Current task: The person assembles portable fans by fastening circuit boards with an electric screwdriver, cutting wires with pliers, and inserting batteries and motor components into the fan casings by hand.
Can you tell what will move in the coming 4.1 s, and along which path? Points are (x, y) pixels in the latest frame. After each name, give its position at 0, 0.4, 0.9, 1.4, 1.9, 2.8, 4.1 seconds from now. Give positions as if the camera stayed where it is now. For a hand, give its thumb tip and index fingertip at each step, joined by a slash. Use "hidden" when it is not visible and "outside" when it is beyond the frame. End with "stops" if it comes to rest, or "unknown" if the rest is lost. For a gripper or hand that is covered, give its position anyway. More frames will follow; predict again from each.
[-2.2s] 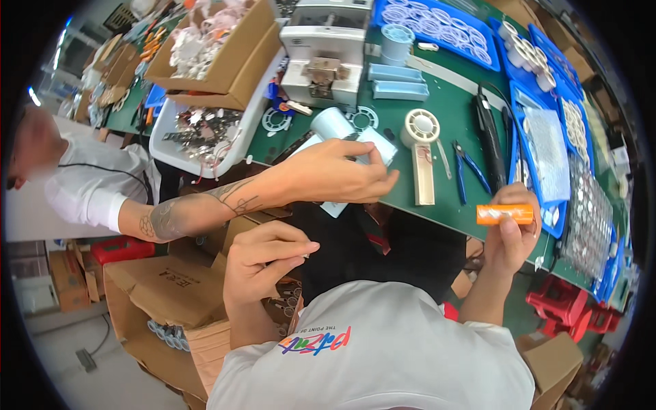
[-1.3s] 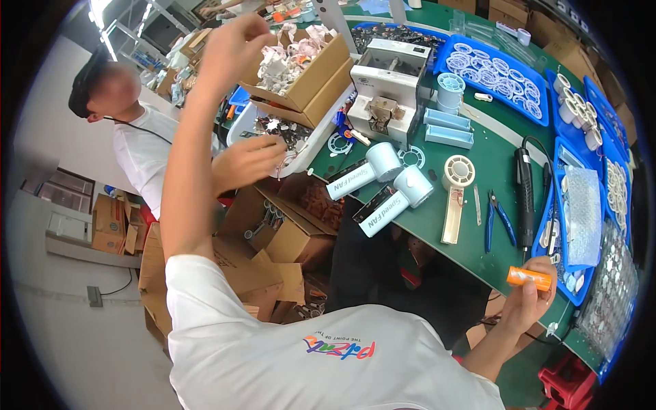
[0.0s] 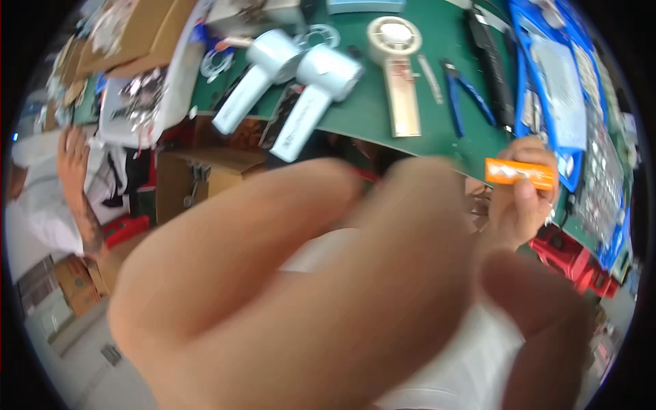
orange cylindrical battery: (520, 173) (475, 152) (345, 232) hidden hidden hidden hidden
light blue handheld fan with open handle: (313, 100) (313, 100) (313, 100) (313, 100) (348, 114) (351, 110) (362, 81)
cream fan handle casing: (402, 98) (402, 98) (402, 98) (402, 98) (402, 98) (466, 97) (503, 122)
cream fan motor head with wires: (394, 40) (394, 40) (394, 40) (394, 40) (394, 40) (424, 53) (464, 99)
left hand: (407, 266)/(407, 242) (351, 211)/(357, 159) (331, 246)/(341, 222) (263, 175)/(259, 169) (325, 156)/(315, 145) (372, 167)/(334, 149) (421, 114)/(432, 104)
right hand: (517, 187)/(515, 154) (466, 169)/(484, 137) (386, 240)/(389, 209) (386, 223)/(380, 204) (383, 215)/(383, 204) (466, 128)/(475, 110) (493, 147)/(502, 119)

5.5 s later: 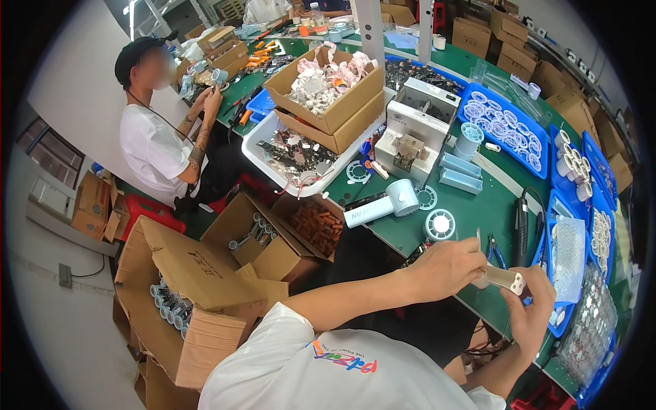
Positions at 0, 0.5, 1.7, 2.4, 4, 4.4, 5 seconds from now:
cream fan motor head with wires: (479, 279) (478, 276) hidden (481, 263) stops
black electric screwdriver: (521, 232) (521, 232) (575, 272) (606, 343) (563, 288) (568, 293) (565, 294)
right hand: (501, 296)/(510, 277) (518, 276)/(529, 255) (573, 294)/(568, 261) unknown

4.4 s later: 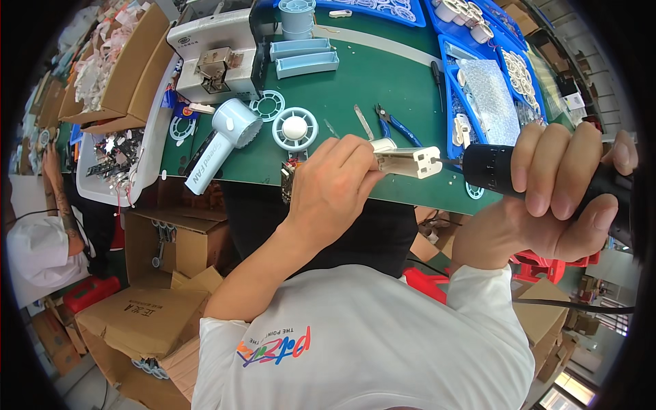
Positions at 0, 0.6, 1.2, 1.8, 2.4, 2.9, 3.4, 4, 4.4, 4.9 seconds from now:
cream fan handle casing: (410, 162) (408, 161) (408, 168) (408, 168) (410, 156) (409, 141) (442, 143) (455, 161) (490, 154) (491, 152)
cream fan motor head with wires: (382, 148) (381, 147) (382, 148) (383, 149) (384, 149) (378, 144) (371, 138) (364, 150) (319, 126) (309, 133)
black electric screwdriver: (548, 176) (542, 177) (546, 186) (545, 188) (484, 81) (415, 82) (413, 94) stops
left hand: (373, 170)/(369, 166) (373, 170)/(369, 168) (372, 172)/(369, 170) (373, 173)/(370, 170) (378, 168)/(376, 157) (376, 161)/(375, 145) (389, 171)/(376, 102) (365, 174)/(372, 110) (340, 157)/(319, 86) (336, 165)/(305, 87)
right hand: (601, 228)/(621, 153) (588, 229)/(614, 169) (589, 233)/(617, 156) (606, 250)/(633, 194) (485, 73)/(477, 66) (417, 84)/(421, 65) (449, 161)/(460, 124) (453, 191)/(460, 160) (493, 174)/(505, 150) (495, 171)/(505, 153)

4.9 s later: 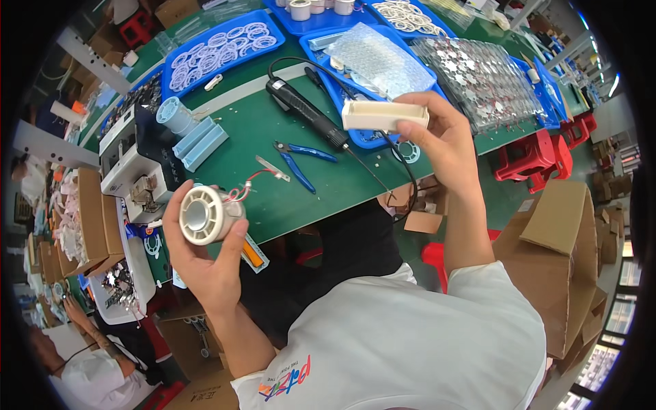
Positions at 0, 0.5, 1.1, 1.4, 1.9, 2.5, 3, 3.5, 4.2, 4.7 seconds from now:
cream fan handle casing: (384, 116) (442, 219) hidden hidden hidden hidden hidden hidden hidden hidden
cream fan motor head with wires: (211, 215) (230, 229) (298, 255) (335, 275) (356, 285) (335, 245) (315, 252) (281, 255) (338, 260) (347, 264)
clear plastic fan head sleeve: (232, 213) (246, 229) (310, 258) (344, 279) (367, 286) (348, 250) (353, 255) (404, 256) hidden hidden
left hand: (245, 224)/(191, 185) (255, 236)/(205, 192) (320, 266)/(272, 214) (349, 292)/(317, 230) (376, 305)/(352, 241) (361, 273)/(329, 202) (313, 271)/(300, 214) (263, 279)/(269, 212) (338, 285)/(335, 218) (351, 290)/(345, 223)
right hand: (399, 130)/(399, 106) (459, 222)/(449, 207) (424, 190)/(424, 187) (394, 278)/(382, 257) (371, 290)/(350, 262) (352, 248)/(334, 219) (345, 282)/(331, 245) (407, 273)/(399, 246) (563, 264)/(566, 266) (561, 306)/(562, 309)

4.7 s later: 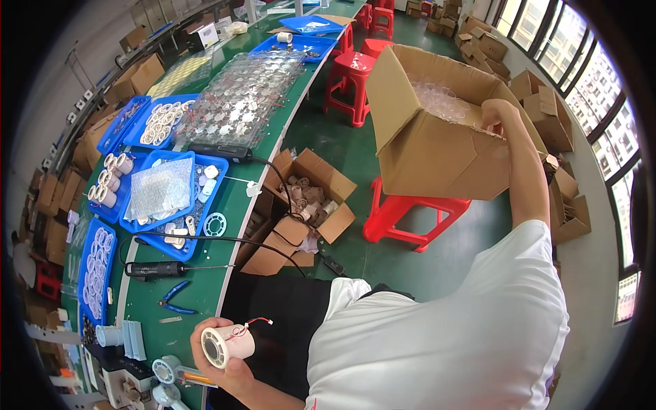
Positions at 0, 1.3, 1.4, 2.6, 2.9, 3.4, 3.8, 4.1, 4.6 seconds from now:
cream fan motor head with wires: (228, 344) (235, 316) (235, 321) (231, 308) (231, 309) (230, 312) stops
left hand: (234, 361)/(211, 320) (270, 326)/(234, 305) (268, 329)/(229, 310) (246, 322)/(211, 307) (247, 324)/(213, 310) (247, 326)/(212, 310) (248, 326)/(213, 310) (237, 324)/(205, 310) (238, 324)/(206, 308)

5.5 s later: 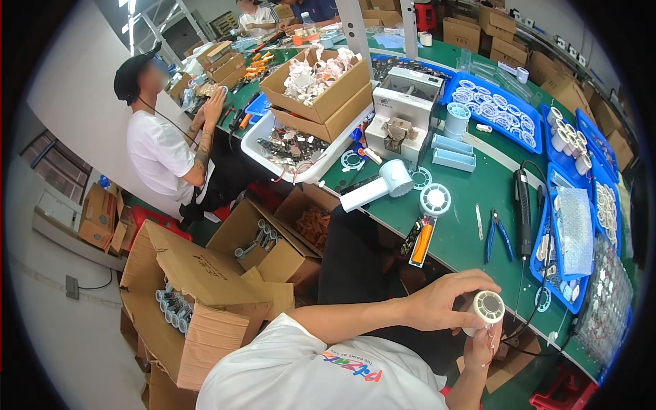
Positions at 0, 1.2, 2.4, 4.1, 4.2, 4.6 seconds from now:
cream fan motor head with wires: (486, 310) (477, 306) (480, 305) (472, 320) (472, 320) (450, 309)
cream fan grille ring: hidden hidden hidden (513, 313) (514, 312) (524, 301)
left hand: (479, 326)/(496, 294) (468, 322)/(490, 286) (464, 326)/(492, 275) (467, 344)/(492, 305) (467, 342)/(491, 302) (449, 332)/(474, 290)
right hand: (482, 328)/(483, 294) (461, 325)/(477, 292) (474, 311)/(482, 295) (521, 311)/(519, 297) (518, 309)/(520, 295) (523, 304)/(530, 286)

